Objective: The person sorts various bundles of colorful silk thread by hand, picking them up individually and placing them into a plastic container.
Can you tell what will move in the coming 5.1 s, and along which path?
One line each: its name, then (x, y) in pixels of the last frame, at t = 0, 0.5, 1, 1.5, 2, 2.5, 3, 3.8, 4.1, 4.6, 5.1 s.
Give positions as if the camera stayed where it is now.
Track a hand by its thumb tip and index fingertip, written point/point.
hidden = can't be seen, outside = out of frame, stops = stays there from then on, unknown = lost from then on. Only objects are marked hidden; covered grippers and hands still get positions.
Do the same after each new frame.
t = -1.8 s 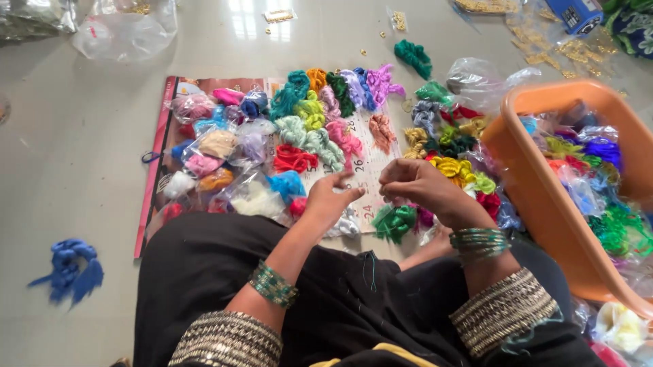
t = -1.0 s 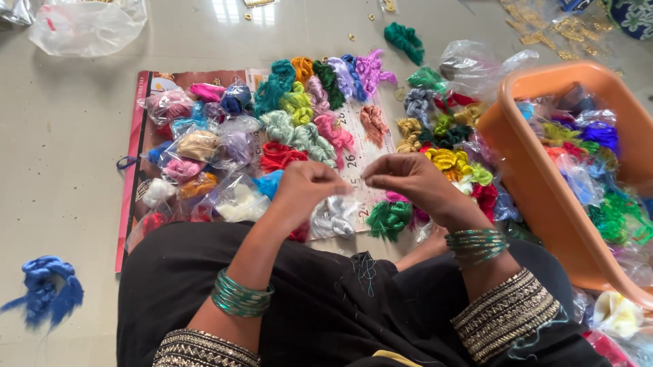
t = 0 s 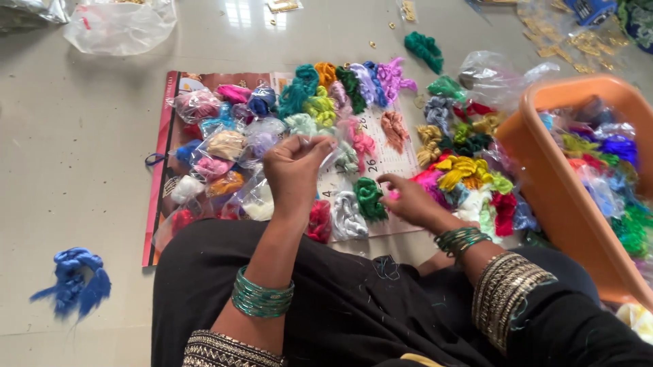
green silk thread bundle: (370, 199) (410, 128) (448, 119) (453, 96) (442, 108) (425, 118) (420, 115) (412, 135) (411, 132) (398, 153) (380, 157)
small clear plastic pouch: (332, 156) (343, 150) (348, 162) (361, 163) (360, 160) (361, 159) (360, 159) (362, 169) (368, 166) (371, 174) (363, 174)
left hand: (331, 142)/(328, 140) (336, 144)/(335, 141) (352, 157)/(350, 153) (361, 156)/(358, 153) (354, 152)/(350, 145) (358, 153)/(356, 147) (358, 155)/(356, 147) (373, 167)/(369, 152) (370, 161)/(370, 147) (369, 163)/(370, 143) (361, 156)/(353, 135)
right hand: (386, 198)/(381, 184) (419, 140)/(417, 133) (457, 101)/(434, 99) (445, 105)/(441, 75) (433, 120)/(418, 103) (407, 144)/(398, 121) (414, 139)/(404, 113) (394, 168)/(383, 153) (386, 155)/(390, 132) (387, 163)/(381, 130) (359, 192)/(358, 145)

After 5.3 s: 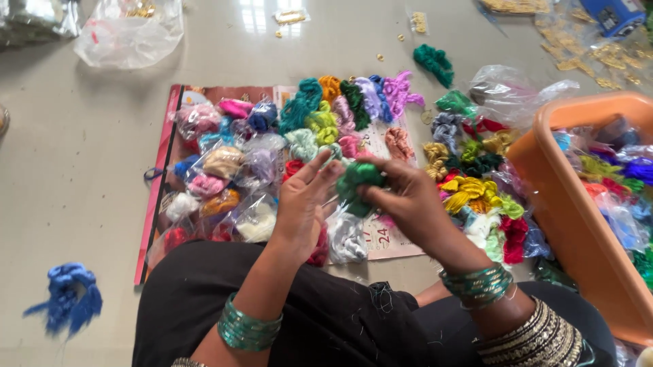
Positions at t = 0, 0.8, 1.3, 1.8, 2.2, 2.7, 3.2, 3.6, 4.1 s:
green silk thread bundle: (359, 185) (346, 197) (364, 186) (358, 193) (345, 181) (326, 167) (315, 162) (286, 162) (270, 154)
small clear plastic pouch: (350, 189) (346, 192) (364, 182) (354, 191) (332, 176) (304, 163) (292, 155) (269, 157) (258, 152)
left hand: (330, 169)/(329, 154) (352, 184)/(359, 180) (342, 182)/(356, 185) (340, 178)/(354, 179) (334, 176)/(337, 168) (306, 163)/(305, 157) (301, 156)/(302, 151) (268, 153)/(265, 144) (262, 150)/(257, 145)
right hand: (364, 192)/(356, 163) (363, 186)/(357, 183) (380, 172)/(365, 169) (385, 182)/(365, 175) (391, 185)/(389, 159) (440, 162)/(432, 168) (379, 217)/(363, 195) (469, 151)/(454, 158) (428, 187)/(418, 192)

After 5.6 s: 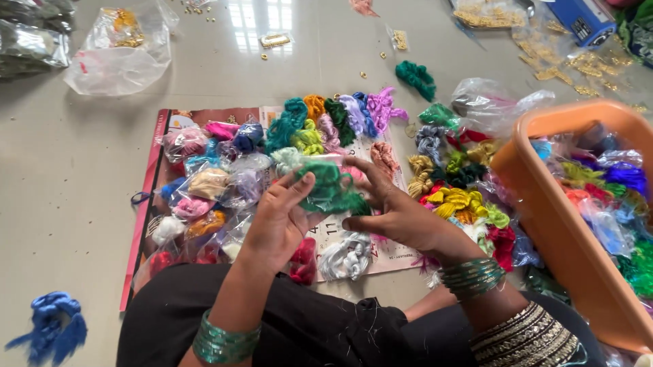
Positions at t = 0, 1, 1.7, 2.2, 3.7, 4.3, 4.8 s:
green silk thread bundle: (329, 190) (335, 194) (349, 216) (343, 216) (192, 163) stops
small clear plastic pouch: (323, 186) (333, 191) (347, 215) (341, 217) (192, 163) stops
left hand: (306, 177)/(319, 167) (339, 204)/(344, 186) (343, 223)/(347, 200) (342, 223)/(341, 217) (297, 182)/(299, 170) (305, 196)/(308, 186) (332, 225)/(332, 214)
right hand: (350, 224)/(347, 162) (362, 202)/(345, 184) (354, 222)/(340, 209) (345, 240)/(337, 206) (374, 240)/(369, 223) (352, 301)/(360, 296) (388, 241)/(385, 244)

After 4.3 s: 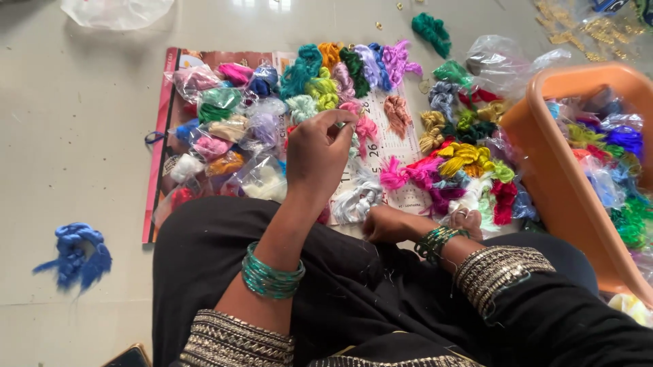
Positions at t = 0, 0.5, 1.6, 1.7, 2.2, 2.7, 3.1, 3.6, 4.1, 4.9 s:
pale mint silk thread bundle: (345, 114) (345, 114) (345, 114) (345, 114) (345, 114) (345, 114) (345, 114) (345, 114) (345, 114) (327, 120)
small clear plastic pouch: hidden (390, 183) (370, 163) (378, 143) (372, 157) (377, 153) (379, 152) (370, 155) (380, 147) (287, 114)
left hand: (350, 126)/(352, 117) (362, 165)/(360, 156) (371, 152)/(360, 144) (376, 158)/(359, 138) (369, 147)/(356, 154) (377, 152)/(370, 139) (368, 149)/(370, 148) (364, 143)/(367, 144) (387, 180)/(375, 100) (305, 117)/(287, 102)
right hand: (368, 243)/(375, 240) (412, 186)/(407, 189) (375, 162)/(372, 158) (387, 143)/(386, 144) (390, 145)/(394, 121) (379, 159)/(367, 152) (398, 147)/(392, 148) (389, 160)/(374, 143) (403, 150)/(393, 128) (344, 141)/(332, 109)

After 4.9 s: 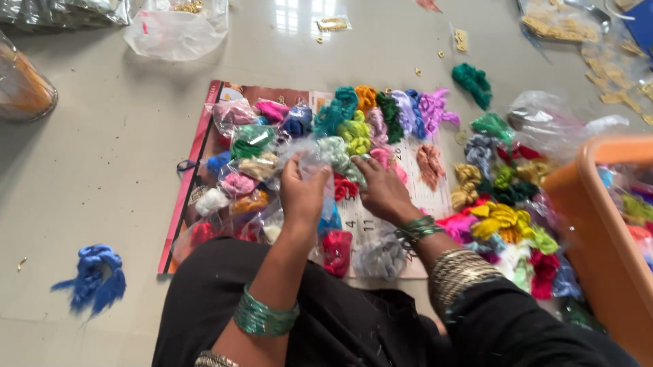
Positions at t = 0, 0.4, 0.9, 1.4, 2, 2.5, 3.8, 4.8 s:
pale mint silk thread bundle: (350, 167) (366, 181) (400, 216) (401, 212) (463, 199) (461, 210) (470, 178) (412, 219)
small clear plastic pouch: (309, 163) (319, 165) (333, 171) (338, 171) (354, 185) (393, 213) (402, 208) (390, 219)
pink silk thread bundle: (388, 162) (381, 166) (405, 177) stops
left hand: (327, 168)/(311, 151) (330, 169)/(319, 152) (344, 181)/(341, 169) (348, 181)/(346, 168) (360, 190)/(362, 181) (393, 223)/(417, 208) (408, 219)/(415, 202) (386, 196)/(394, 213)
right hand: (366, 189)/(356, 156) (386, 196)/(388, 175) (435, 206)/(427, 200) (407, 225)/(408, 206) (485, 178)/(468, 172) (477, 178)/(462, 175) (481, 182)/(469, 161) (405, 220)/(393, 203)

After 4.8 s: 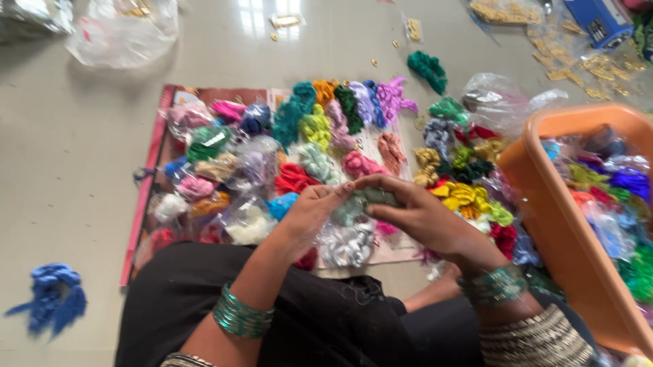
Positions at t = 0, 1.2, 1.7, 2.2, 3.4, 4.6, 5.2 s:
pale mint silk thread bundle: (362, 203) (367, 183) (353, 189) (360, 173) hidden (228, 184) (228, 184)
small clear plastic pouch: (351, 208) (354, 183) (354, 186) (364, 170) hidden (228, 184) (228, 184)
left hand: (346, 186)/(357, 202) (359, 191)/(361, 165) (375, 205)/(377, 180) (354, 193)/(358, 188) (246, 137)/(249, 121) (282, 167)/(291, 159) (328, 230)/(338, 228)
right hand: (363, 207)/(351, 191) (386, 176)/(371, 179) (370, 186)/(359, 188) (390, 170)/(376, 164) (285, 177)/(279, 157) (338, 272)/(337, 269) (361, 277)/(368, 275)

